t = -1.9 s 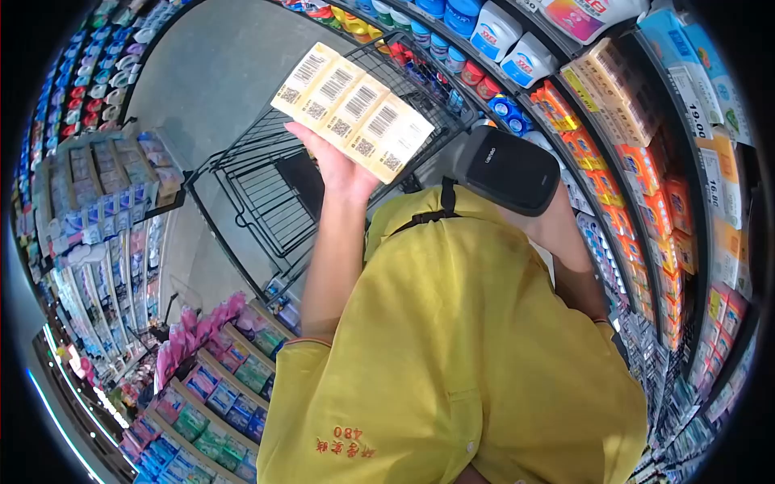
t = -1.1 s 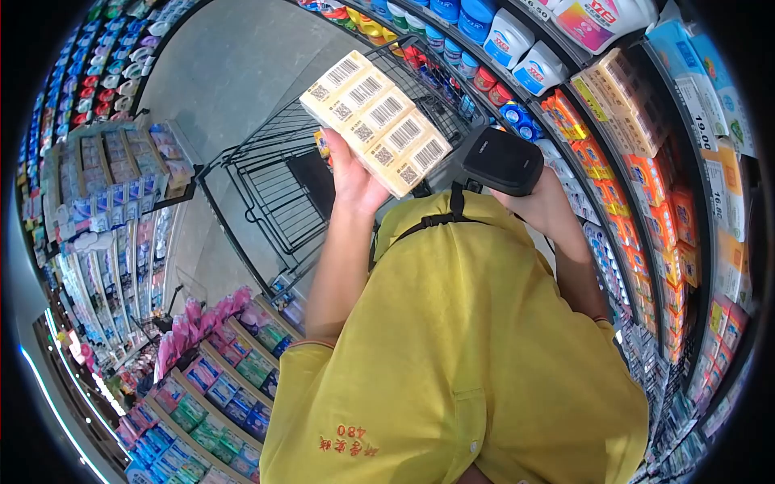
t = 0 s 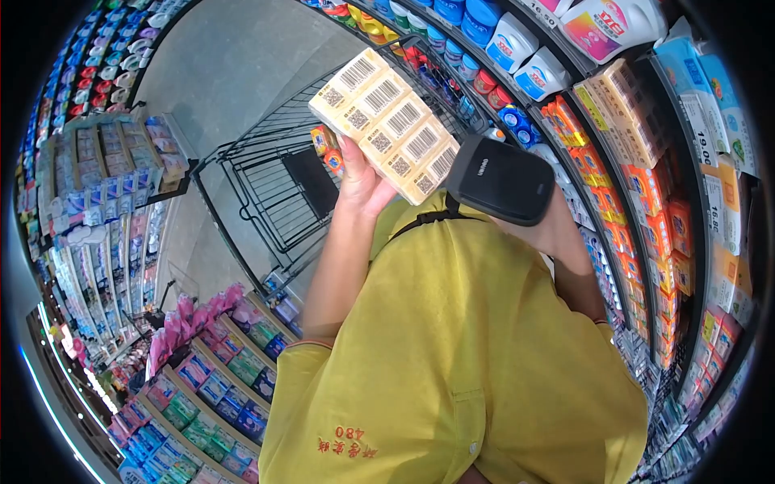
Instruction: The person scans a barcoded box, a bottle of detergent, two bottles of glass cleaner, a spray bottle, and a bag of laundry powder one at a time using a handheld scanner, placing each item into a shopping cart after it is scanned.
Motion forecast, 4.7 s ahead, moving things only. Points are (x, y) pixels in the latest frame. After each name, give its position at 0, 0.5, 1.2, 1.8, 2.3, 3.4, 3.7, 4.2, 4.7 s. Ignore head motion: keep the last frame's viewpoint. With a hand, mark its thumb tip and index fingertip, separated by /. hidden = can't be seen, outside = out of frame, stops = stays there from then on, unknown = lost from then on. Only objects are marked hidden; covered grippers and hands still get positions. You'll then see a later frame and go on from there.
yellow barcoded soap multipack box: (385, 126) (390, 125) (398, 133) (400, 139) (407, 144) (413, 150) (414, 149) (417, 146) (419, 143)
black handheld barcode scanner: (501, 180) (515, 180) (503, 185) (490, 183) (494, 180) (489, 177) (482, 176) (500, 166) (520, 155)
left hand: (337, 138)/(389, 101) (347, 139)/(395, 100) (351, 150)/(416, 99) (385, 158)/(414, 115) (402, 170)/(422, 112) (362, 142)/(419, 113) (367, 139)/(420, 115) unknown
right hand: (486, 210)/(486, 180) (500, 206)/(502, 171) (492, 213)/(491, 179) (486, 214)/(482, 186) (485, 212)/(487, 182) (486, 204)/(488, 181) (481, 205)/(486, 192) unknown

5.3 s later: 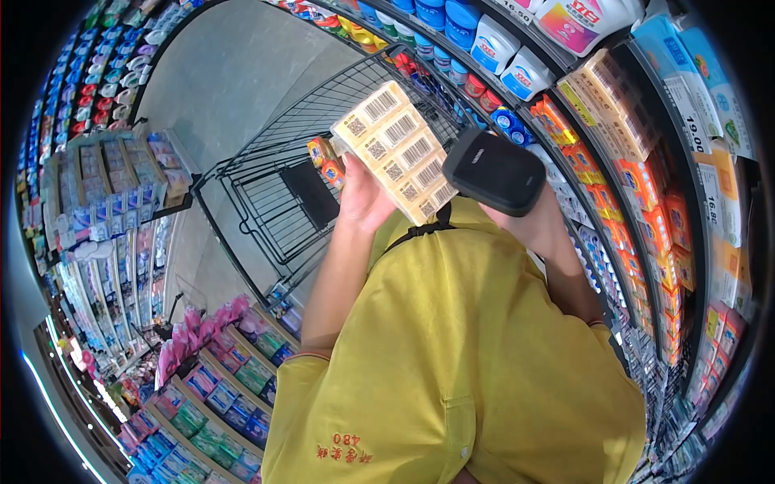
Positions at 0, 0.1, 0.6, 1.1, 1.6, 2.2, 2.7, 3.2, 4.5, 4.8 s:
yellow barcoded soap multipack box: (396, 151) (397, 152) (392, 159) (395, 164) (404, 160) (413, 160) (367, 142) (311, 123) (327, 144) (325, 129)
black handheld barcode scanner: (494, 172) (481, 177) (463, 187) (477, 182) (519, 171) (499, 135) (456, 120) (412, 116) (372, 121) (375, 126)
left hand: (342, 150)/(392, 119) (352, 153)/(401, 121) (354, 156)/(406, 126) (361, 165)/(403, 137) (362, 164)/(401, 139) (409, 203)/(413, 141) (402, 201)/(401, 133) (361, 178)/(345, 132) (337, 161)/(345, 161) (330, 147)/(338, 146)
right hand: (482, 200)/(483, 175) (473, 202)/(475, 179) (460, 214)/(464, 191) (468, 215)/(465, 191) (494, 203)/(498, 171) (482, 161)/(483, 148) (433, 166)/(426, 126) (397, 156)/(380, 123) (366, 132)/(370, 131) (369, 136)/(373, 137)

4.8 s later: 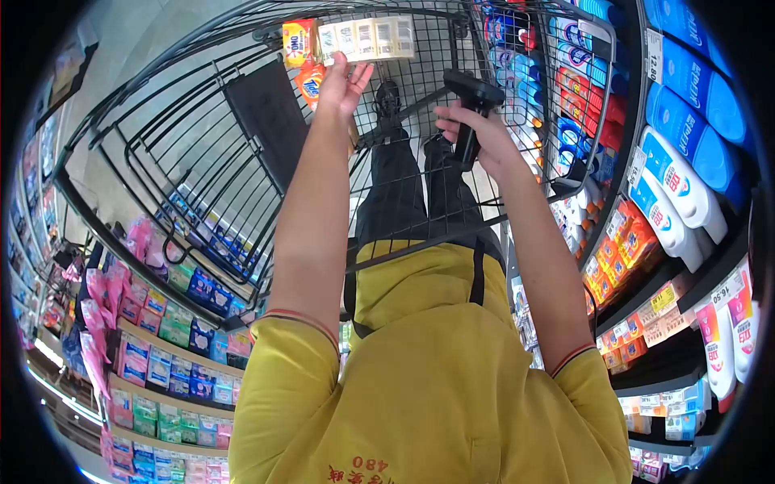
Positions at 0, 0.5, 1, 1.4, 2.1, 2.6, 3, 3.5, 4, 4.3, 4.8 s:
yellow barcoded soap multipack box: (366, 39) (383, 29) stops
black handheld barcode scanner: (472, 97) (568, 205) (577, 207) (577, 181) (597, 272) (663, 378) (687, 359) (684, 356) (661, 350) (644, 367) (621, 395)
white detergent bottle with red cap: (716, 344) (716, 344) (716, 344) (716, 344) (716, 344) (716, 344) (716, 344) (723, 355) (711, 351) (695, 376) (609, 434)
black wire shopping cart: (317, 136) (317, 136) (337, 116) (352, 116) (330, 84) (286, 71) stops
left hand: (336, 52)/(348, 52) (368, 104)/(366, 94) (350, 225)/(341, 209) (372, 243)/(363, 215) (355, 201)/(344, 179) (689, 378)/(706, 358) (713, 368)/(724, 343) (703, 388)/(724, 354) (680, 390)/(714, 371) (662, 422)/(689, 408) (623, 478)/(659, 417)
right hand: (455, 110)/(455, 106) (557, 215)/(546, 206) (552, 219)/(553, 211) (553, 196)/(553, 187) (580, 286)/(578, 276) (654, 382)/(685, 370) (674, 365)/(690, 355) (672, 361)/(693, 351) (660, 354)/(693, 342) (651, 364)/(664, 364) (613, 394)/(633, 391)

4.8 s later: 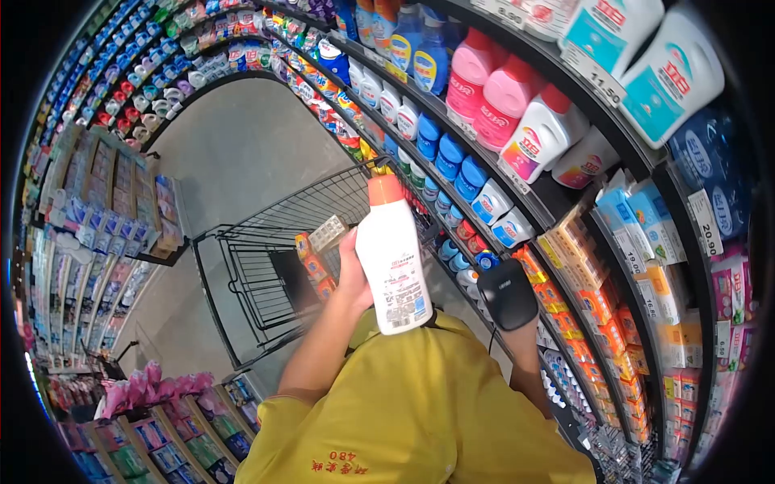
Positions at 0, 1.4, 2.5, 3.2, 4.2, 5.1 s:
black handheld barcode scanner: (507, 295) (394, 265) (413, 271) hidden (364, 225) (342, 250)
white detergent bottle with red cap: (394, 258) (298, 230) (293, 210) (334, 229) (294, 237) (317, 242)
left hand: (354, 226)/(406, 223) (308, 243)/(333, 232) (320, 221)/(322, 206) (371, 263)/(340, 215) (296, 258)/(295, 259) (332, 261)/(322, 267)
right hand: (495, 300)/(499, 277) (387, 288)/(388, 268) (398, 289)/(401, 270) (410, 240)/(398, 237) (354, 235)/(358, 235) (331, 257)/(335, 258)

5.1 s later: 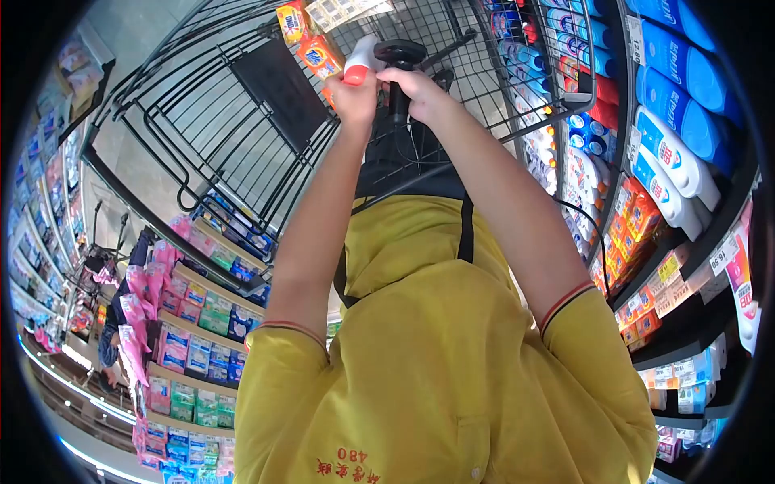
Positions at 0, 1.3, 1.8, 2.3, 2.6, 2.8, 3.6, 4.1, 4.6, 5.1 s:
black handheld barcode scanner: (400, 60) (543, 116) (549, 87) (607, 157) (678, 255) (699, 323) (727, 323) (707, 324) (680, 345) (686, 345)
white detergent bottle with red cap: (361, 60) (338, 44) stops
white detergent bottle with red cap: (744, 290) (744, 290) (744, 290) (744, 290) (744, 290) (744, 290) hidden (741, 291) (722, 336) (671, 338)
black wire shopping cart: (309, 103) (309, 103) (310, 87) (338, 79) (441, 142) (641, 460) stops
left hand: (371, 71)/(345, 75) (332, 104)/(312, 92) (378, 169)/(372, 143) (354, 156)/(350, 135) (420, 158)/(414, 125) (650, 244)/(666, 204) unknown
right hand: (377, 73)/(380, 70) (524, 131)/(527, 121) (525, 105)/(528, 95) (587, 177)/(582, 155) (662, 266)/(671, 243) (691, 319)/(713, 314) (720, 323)/(732, 313) (695, 322)/(716, 315) (668, 343)/(688, 339) (671, 349)/(683, 336)

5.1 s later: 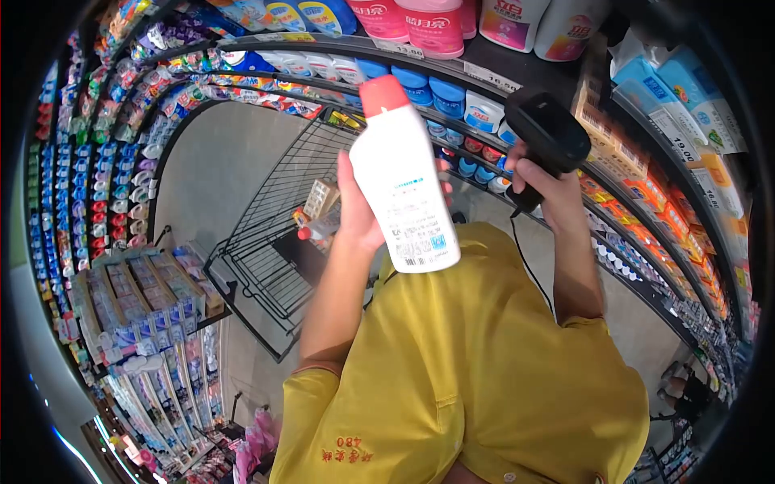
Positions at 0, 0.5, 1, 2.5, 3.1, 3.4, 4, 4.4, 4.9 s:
black handheld barcode scanner: (547, 132) (509, 129) (490, 136) (463, 162) (436, 161) (416, 168) (349, 166) (324, 210) (337, 222)
white detergent bottle with red cap: (406, 179) (430, 195) (414, 189) (343, 183) (352, 212) (349, 244) (329, 226) (313, 234) (333, 235)
left hand: (335, 149)/(425, 141) (422, 201)/(455, 186) (388, 189)/(442, 181) (324, 184)/(340, 157) (320, 239)/(331, 200) (256, 276)/(318, 237) (296, 254)/(311, 236) (307, 239)/(314, 230) (332, 239)/(338, 238)
right hand: (523, 163)/(518, 142) (487, 160)/(478, 143) (478, 168)/(471, 160) (464, 185)/(443, 173) (429, 183)/(417, 181) (415, 190)/(410, 180) (340, 190)/(350, 175) (319, 227)/(324, 220) (330, 235)/(336, 234)

